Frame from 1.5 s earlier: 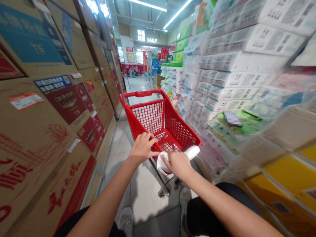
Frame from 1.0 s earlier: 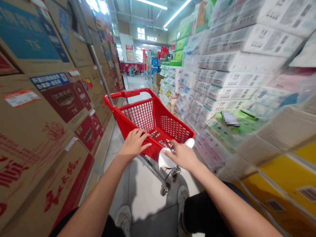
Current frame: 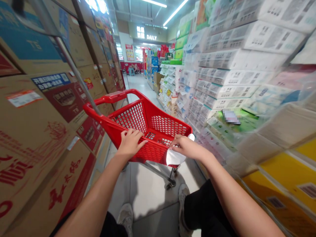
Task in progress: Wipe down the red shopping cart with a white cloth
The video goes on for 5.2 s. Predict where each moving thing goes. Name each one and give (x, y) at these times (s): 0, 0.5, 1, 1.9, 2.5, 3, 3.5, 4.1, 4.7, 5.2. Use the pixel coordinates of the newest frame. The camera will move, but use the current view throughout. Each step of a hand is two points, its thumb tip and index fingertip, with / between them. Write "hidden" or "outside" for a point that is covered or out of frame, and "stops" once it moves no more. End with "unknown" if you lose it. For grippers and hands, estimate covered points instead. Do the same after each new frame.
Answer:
red shopping cart: (143, 132) (148, 133) (149, 133) (146, 134) (147, 133) (143, 132) (139, 134) (139, 134) (134, 135) (130, 134)
white cloth: (178, 152) (177, 152) (173, 153) (151, 148) (164, 144) (157, 139) (158, 140) (163, 139) (147, 139) (154, 140)
left hand: (147, 141)/(143, 138) (153, 143)/(150, 140) (145, 141)/(145, 135) (130, 134)/(133, 129) (133, 133)/(127, 131) (134, 134)/(131, 135) (127, 135)/(125, 138) (128, 131)/(124, 135) (124, 133)/(121, 134) (116, 129)/(117, 132)
right hand: (170, 148)/(169, 149) (167, 141)/(165, 142) (173, 156)/(174, 146) (147, 146)/(153, 144) (162, 142)/(169, 141) (155, 134)/(160, 135) (156, 137)/(158, 135) (168, 130)/(169, 129) (152, 141)/(147, 134) (161, 133)/(161, 127)

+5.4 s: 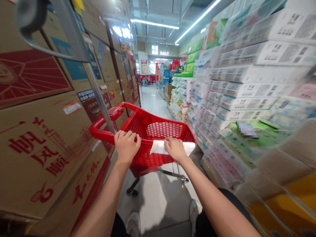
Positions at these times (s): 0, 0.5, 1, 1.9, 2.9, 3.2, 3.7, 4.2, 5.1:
red shopping cart: (147, 140) (149, 140) (151, 140) (152, 139) (153, 138) (153, 140) (151, 138) (154, 139) (154, 139)
white cloth: (170, 147) (168, 149) (179, 150) (182, 148) (182, 146) (166, 146) (185, 147) (172, 147) (182, 149)
left hand: (138, 136)/(138, 139) (140, 137)/(140, 140) (143, 137)/(141, 140) (147, 140)/(147, 140) (145, 136)/(146, 138) (149, 139)/(146, 141) (146, 139)/(144, 139) (149, 141)/(145, 139) (148, 142)/(145, 138)
right hand: (166, 141)/(166, 141) (165, 141)/(166, 146) (177, 142)/(176, 145) (178, 141)/(178, 144) (177, 141)/(179, 141) (152, 145)/(152, 141) (182, 143)/(185, 144) (161, 144)/(164, 142) (172, 144)/(176, 144)

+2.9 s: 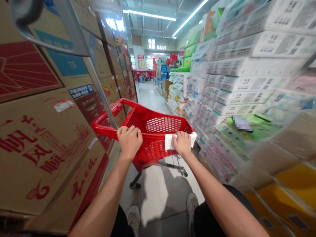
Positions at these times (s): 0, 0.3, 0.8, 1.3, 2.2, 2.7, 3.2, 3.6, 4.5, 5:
red shopping cart: (148, 134) (148, 135) (147, 134) (149, 135) (149, 135) (148, 136) (146, 135) (147, 136) (159, 135) (168, 132)
white cloth: (178, 141) (162, 141) (180, 142) (167, 143) (178, 144) (161, 142) (181, 143) (162, 142) (180, 135) (191, 126)
left hand: (140, 132)/(141, 134) (144, 135)/(141, 137) (141, 135)/(139, 135) (144, 137)/(140, 135) (143, 138)/(140, 134) (141, 138)/(138, 135) (143, 139)/(140, 134) (143, 139)/(143, 135) (143, 139)/(143, 131) (151, 136)/(148, 122)
right hand: (173, 136)/(175, 137) (147, 141)/(147, 136) (178, 138)/(181, 139) (157, 139)/(160, 137) (168, 139)/(173, 140) (150, 138)/(155, 139) (177, 139)/(181, 140) (151, 138)/(155, 139) (179, 132)/(174, 128) (186, 130)/(188, 127)

